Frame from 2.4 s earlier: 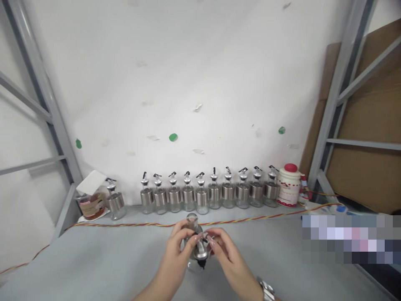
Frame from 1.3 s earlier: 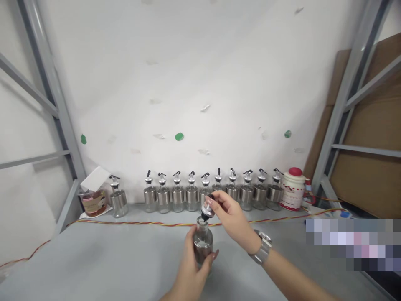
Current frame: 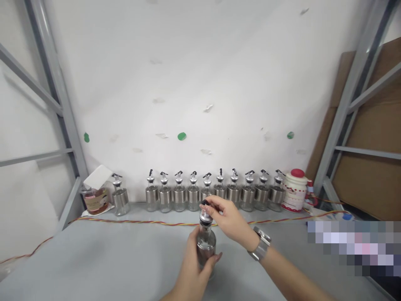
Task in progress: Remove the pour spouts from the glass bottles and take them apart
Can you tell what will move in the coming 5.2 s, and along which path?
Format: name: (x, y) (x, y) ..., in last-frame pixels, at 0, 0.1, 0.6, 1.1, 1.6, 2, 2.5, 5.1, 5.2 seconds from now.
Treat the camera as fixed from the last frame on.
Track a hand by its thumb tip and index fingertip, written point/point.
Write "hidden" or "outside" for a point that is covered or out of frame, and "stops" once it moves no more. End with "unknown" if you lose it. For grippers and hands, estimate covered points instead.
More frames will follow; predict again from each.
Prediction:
glass bottle with steel sleeve: (206, 249) (206, 249) (207, 252) (209, 251) (208, 253) (200, 250) (133, 205) (140, 196) (140, 196)
silver pour spout: (206, 216) (204, 217) (205, 221) (209, 221) (208, 221) (200, 218) (130, 185) (138, 176) (138, 176)
left hand: (215, 252)/(202, 228) (216, 252)/(203, 228) (211, 249)/(204, 226) (205, 237)/(203, 215) (201, 235)/(202, 217) (204, 252)/(195, 223) (143, 202)/(130, 196) (190, 231)/(188, 255) (191, 231)/(189, 256)
right hand: (204, 206)/(203, 212) (203, 210)/(202, 216) (208, 214)/(202, 210) (223, 238)/(210, 222) (222, 244)/(207, 225) (222, 247)/(210, 224) (218, 246)/(210, 226) unknown

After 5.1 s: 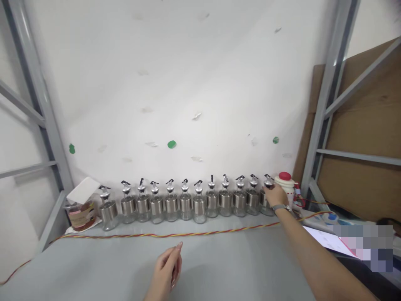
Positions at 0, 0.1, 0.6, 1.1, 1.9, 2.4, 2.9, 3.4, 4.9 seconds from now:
glass bottle with steel sleeve: hidden (268, 201) (225, 243) (198, 269) (197, 266) (197, 268) (195, 263) (196, 260) (197, 269)
silver pour spout: hidden (270, 181) (236, 211) (218, 230) (221, 239) (220, 247) (219, 251) hidden (239, 219)
left hand: (180, 243)/(178, 269) (181, 242)/(179, 269) (202, 283)/(197, 245) (200, 286)/(195, 250) (195, 281)/(193, 247) (188, 282)/(192, 252) (188, 276)/(190, 246) (191, 271)/(191, 246) (206, 278)/(201, 268)

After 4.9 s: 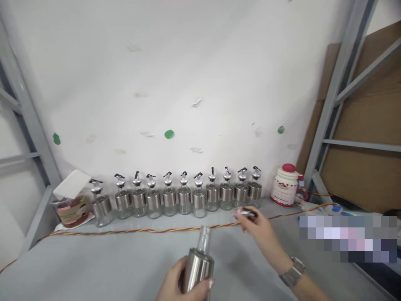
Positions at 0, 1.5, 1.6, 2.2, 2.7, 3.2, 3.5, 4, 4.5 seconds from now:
glass bottle with steel sleeve: (199, 272) (273, 197) (272, 196) (268, 192) stops
silver pour spout: (243, 214) (197, 230) (197, 230) (197, 230) (195, 234) (200, 260) (197, 268) (202, 272) (207, 265)
black rubber stopper: hidden (203, 230) (203, 230) (203, 230) (201, 238) (207, 262) (204, 270) hidden hidden
left hand: (209, 280)/(203, 267) (199, 274)/(204, 249) (196, 272)/(201, 249) (196, 272)/(202, 252) (186, 260)/(189, 239) (187, 264)/(191, 256) (183, 264)/(193, 264) (195, 276)/(209, 265) (189, 269)/(195, 249)
right hand: (234, 218)/(234, 216) (274, 181)/(275, 179) (272, 181)/(274, 178) (236, 207)/(232, 196) (203, 242)/(198, 233) (216, 267)/(201, 256) (206, 299)/(198, 263) (209, 291)/(196, 257) (211, 281)/(200, 252)

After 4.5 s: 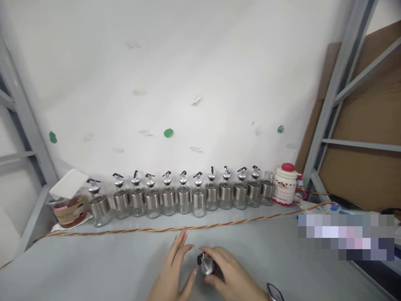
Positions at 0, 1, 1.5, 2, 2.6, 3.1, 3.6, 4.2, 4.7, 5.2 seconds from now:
silver pour spout: (207, 264) (201, 263) (208, 273) (206, 274) (199, 273) (205, 273) (202, 269) (197, 265) (191, 254) (199, 265)
black rubber stopper: hidden (210, 263) hidden hidden (206, 275) (211, 274) (207, 270) (206, 262) (216, 238) (216, 239)
left hand: (189, 268)/(195, 248) (193, 266)/(197, 266) (205, 281)/(201, 282) (202, 277)/(199, 286) (199, 256)/(194, 286) unknown
right hand: (211, 280)/(200, 252) (202, 278)/(198, 256) (204, 249)/(207, 273) (206, 252)/(210, 273) (206, 263)/(209, 278) (204, 250)/(206, 276) (204, 253)/(208, 274) (210, 258)/(206, 266) (217, 234)/(218, 236) (201, 284)/(194, 254)

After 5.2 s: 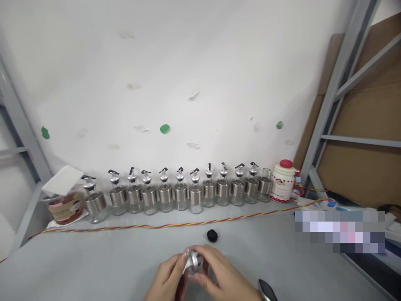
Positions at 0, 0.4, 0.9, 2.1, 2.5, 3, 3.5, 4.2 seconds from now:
silver pour spout: (194, 262) (199, 254) (196, 265) (212, 233) (199, 256) (200, 274) (198, 281) (198, 271)
black spout lever: hidden (191, 252) (185, 257) (206, 223) (193, 254) (195, 282) (197, 293) (187, 274)
left hand: (189, 253)/(193, 273) (191, 261)/(186, 279) (187, 260)/(181, 280) (176, 228)/(176, 253) (192, 265)/(189, 276) outside/(195, 276) outside/(193, 291) (191, 278)/(192, 275)
right hand: (195, 280)/(189, 250) (201, 261)/(197, 249) (198, 274)/(189, 255) (209, 237)/(207, 234) (205, 267)/(197, 241) (210, 284)/(194, 261) (211, 283)/(194, 273) (198, 284)/(193, 270)

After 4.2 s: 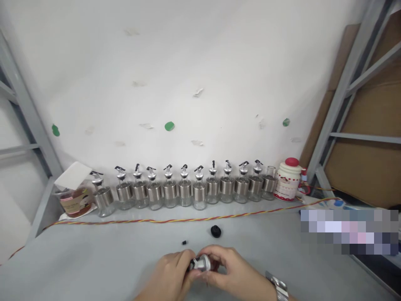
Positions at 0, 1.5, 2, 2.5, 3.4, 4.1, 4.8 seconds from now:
silver pour spout: (202, 263) (199, 266) (205, 269) (202, 279) (172, 235) (182, 227) (182, 227)
black spout lever: (192, 265) (203, 254) (204, 253) (206, 260) (219, 224) (208, 223) (208, 223)
left hand: (196, 269)/(196, 267) (196, 250)/(211, 272) unknown
right hand: (202, 275)/(197, 262) (204, 257)/(194, 244) (208, 257)/(198, 255) (207, 262)/(200, 258) (222, 220)/(217, 224) (222, 222)/(215, 218) (242, 171)/(245, 171)

